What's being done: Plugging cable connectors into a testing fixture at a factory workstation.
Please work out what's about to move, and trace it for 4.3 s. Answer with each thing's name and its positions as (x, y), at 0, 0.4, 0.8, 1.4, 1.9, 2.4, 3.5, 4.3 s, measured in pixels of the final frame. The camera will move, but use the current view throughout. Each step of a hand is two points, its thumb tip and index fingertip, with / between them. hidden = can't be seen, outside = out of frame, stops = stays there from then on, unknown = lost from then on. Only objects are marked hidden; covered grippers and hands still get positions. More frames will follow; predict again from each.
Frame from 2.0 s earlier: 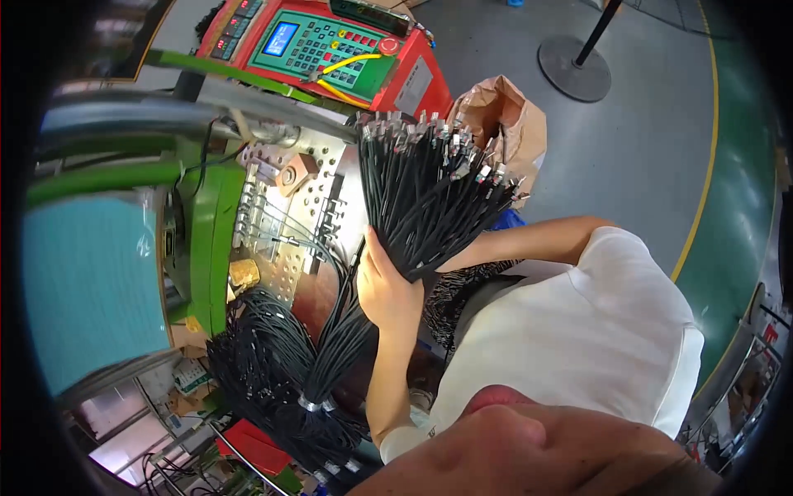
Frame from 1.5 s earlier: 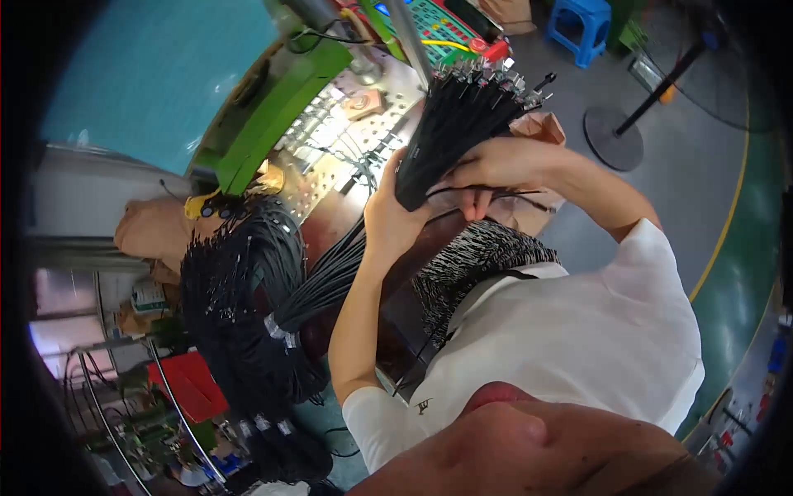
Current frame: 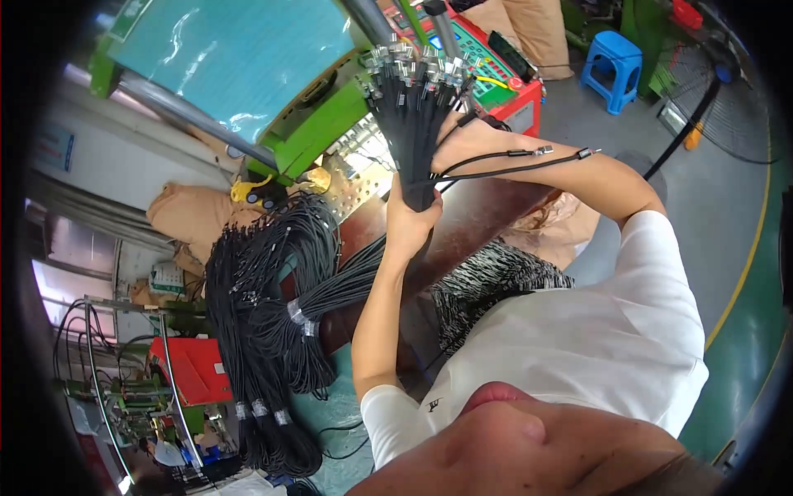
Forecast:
large bundle of black cables with metal connectors: (415, 167) (276, 196) (274, 244) (323, 254) (424, 247) (427, 255) (416, 216) (397, 226)
left hand: (438, 201)/(422, 175) (363, 199)/(332, 172) (378, 210)/(359, 197) (406, 219)/(406, 201) (482, 228)/(471, 183) (387, 332)/(360, 300) (414, 230)/(410, 220) (404, 219)/(406, 216)
right hand: (439, 159)/(428, 147) (414, 87)/(421, 14) (278, 246)/(224, 208) (346, 222)/(309, 166) (486, 289)/(462, 265) (515, 215)/(479, 182) (498, 196)/(466, 158) (427, 162)/(421, 144)

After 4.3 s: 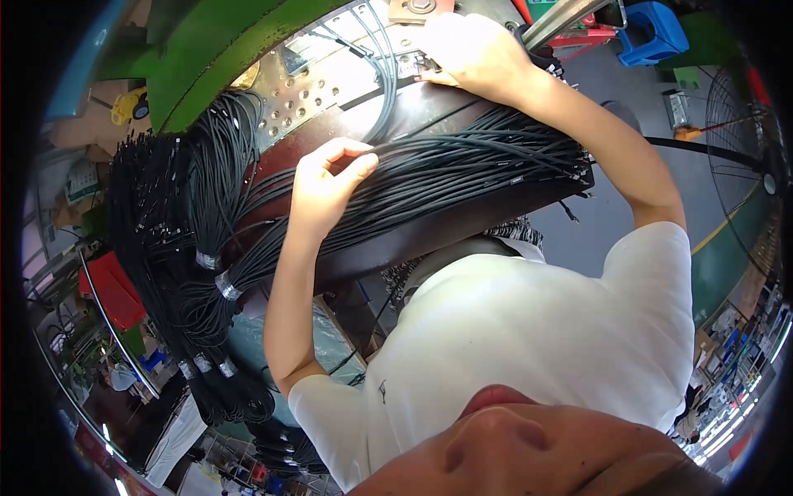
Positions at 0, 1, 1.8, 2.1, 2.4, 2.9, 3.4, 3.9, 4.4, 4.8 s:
slotted metal fixture bar: (394, 83) (408, 79) (408, 79) (408, 79) (408, 79) (408, 79) (408, 79) (396, 85) (421, 129) (411, 136)
small bunch of black cables: hidden (549, 150) (422, 202) (444, 200) (452, 166) (428, 170) (409, 183) (374, 183) (411, 180) (402, 182)
left hand: (375, 167)/(377, 161) (543, 158)/(540, 180) (429, 230)/(438, 213) (442, 241)/(446, 225) (451, 197)/(474, 172) (432, 179)/(456, 181) (411, 187)/(436, 184) (381, 199)/(408, 188) (422, 196)/(437, 180) (412, 190)/(436, 179)
right hand: (425, 73)/(424, 43) (635, 174)/(631, 121) (492, 45)/(476, 45) (437, 67)/(413, 90) (430, 72)/(414, 85) (407, 104)/(382, 120) (390, 143)/(371, 161) (415, 103)/(412, 83) (426, 141)/(416, 128) (424, 135)/(400, 119)

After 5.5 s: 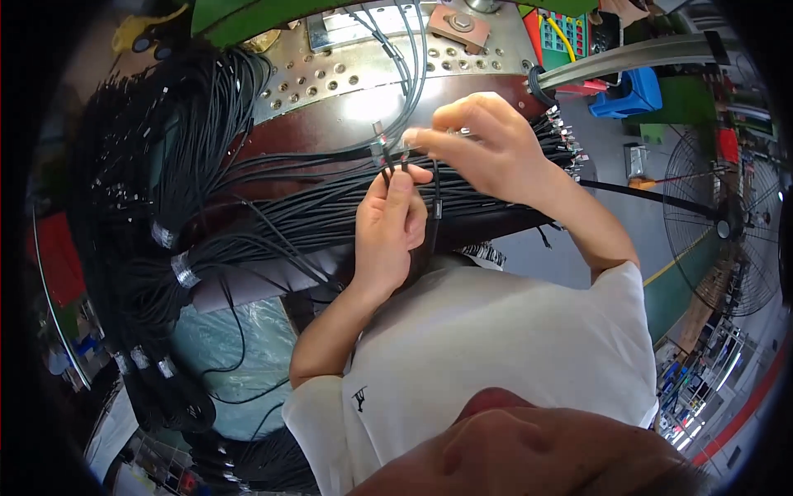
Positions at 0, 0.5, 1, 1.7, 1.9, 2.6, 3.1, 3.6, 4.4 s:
slotted metal fixture bar: (428, 136) (432, 134) (436, 132) (438, 133) (441, 134) (438, 139) (437, 140) (432, 142) (452, 132)
small bunch of black cables: (403, 176) (406, 184) (413, 186) (412, 186) (418, 196) (417, 200) (428, 207) (406, 193) (397, 210)
left hand: (398, 172)/(426, 177) (420, 180)/(432, 192) (427, 181)/(416, 189) (422, 184)/(433, 219) (419, 189)/(436, 227) (408, 182)/(415, 232) (433, 194)/(424, 184) (403, 186)/(418, 228) (397, 201)/(417, 234)
right hand: (440, 152)/(430, 143) (451, 170)/(453, 165) (448, 176)/(452, 172) (464, 187)/(459, 181) (461, 192)/(460, 188) (454, 196)/(455, 195) (453, 182)/(462, 178) (447, 182)/(446, 169) (429, 196)/(427, 192)

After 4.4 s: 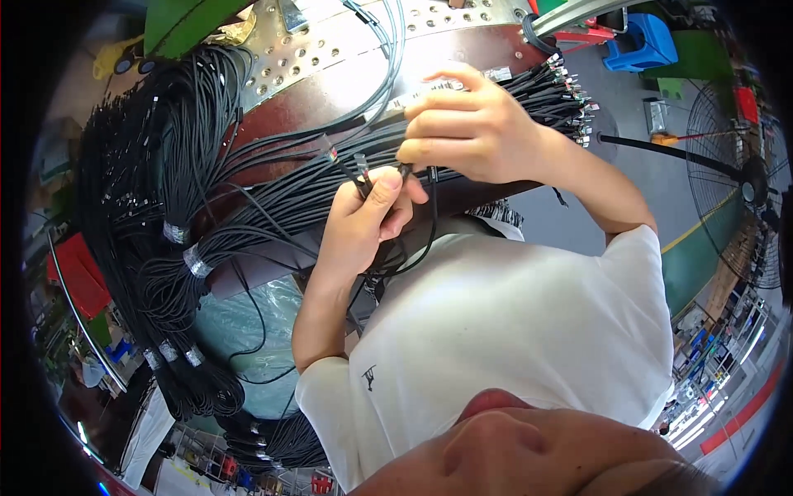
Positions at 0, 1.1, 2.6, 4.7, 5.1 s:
small bunch of black cables: (390, 176) (430, 191) (418, 134) (462, 154) (462, 154)
small bunch of black cables: (389, 72) (389, 72) (389, 72) (384, 52) (369, 53)
left hand: (389, 167)/(415, 199) (391, 254)/(405, 281) (408, 127)/(434, 127) (351, 1)/(377, 4) (356, 3)/(384, 12)
right hand: (423, 159)/(419, 154) (488, 84)/(472, 72) (441, 111)/(433, 101) (480, 56)/(465, 43) outside

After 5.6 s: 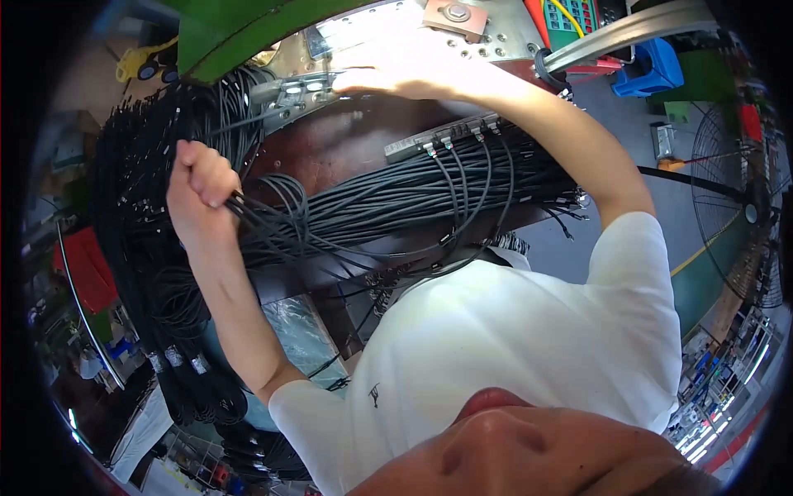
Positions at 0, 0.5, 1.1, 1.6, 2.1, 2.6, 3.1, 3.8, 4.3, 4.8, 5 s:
slotted metal fixture bar: (304, 89) (372, 71) (372, 71) (372, 71) (372, 71) (372, 71) (372, 71) (372, 71) (372, 71) (381, 84) (385, 89)
small bunch of black cables: (471, 192) (469, 191) (364, 115) (396, 129) (401, 126) (396, 122) (396, 122) (396, 122) (396, 122) (288, 182) (279, 166)
black comb-shaped plastic runner: (304, 102) (388, 89) (388, 89) (388, 89) (388, 89) (388, 89) (388, 89) (388, 89) (388, 89) (622, 116) hidden
left hand: (185, 142)/(190, 166) (230, 153)/(255, 159) (343, 8)/(340, 20) (327, 39)/(334, 27) (345, 38)/(324, 19) (325, 122)/(322, 99) (346, 287)/(331, 266) (350, 261)/(341, 250) (495, 220)/(488, 195) (284, 141)/(278, 114) (363, 198)/(353, 173)
right hand: (353, 86)/(341, 65) (449, 124)/(440, 98) (383, 12)/outside (417, 23)/(407, 14) (411, 23)/(409, 19) (478, 40)/(472, 38) (543, 243)/(537, 228) (543, 208)/(540, 193) (441, 83)/(444, 76) (621, 131)/(630, 122) (576, 107)/(583, 91)

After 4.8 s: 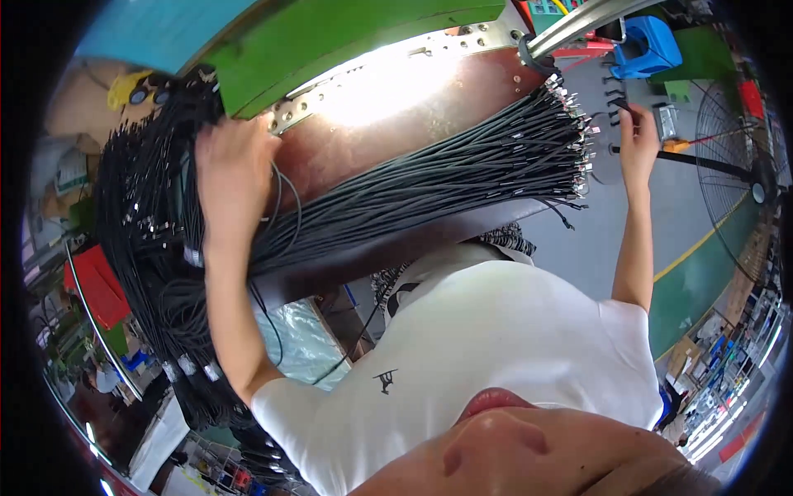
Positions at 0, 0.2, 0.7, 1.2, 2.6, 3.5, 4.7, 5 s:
slotted metal fixture bar: (363, 87) (367, 92) (378, 105) (386, 106) (406, 128) (395, 132) (411, 127) (413, 123)
small bunch of black cables: (279, 192) (267, 178) stops
small bunch of black cables: hidden hidden hidden (523, 164) (400, 188) (405, 191) (416, 174) (421, 170)
left hand: (273, 152)/(265, 126) (355, 202)/(343, 178) (346, 187)/(338, 183) (517, 178)/(486, 189) (397, 193)/(436, 199) (407, 195)/(440, 198) (395, 185)/(455, 192) (404, 178)/(460, 199)
right hand: (617, 113)/(626, 103) (566, 92)/(572, 74) (412, 85)/(402, 72) (413, 86)/(408, 71) (430, 150)/(414, 141) (423, 151)/(417, 144) (426, 128)/(425, 120) (432, 128)/(420, 113)

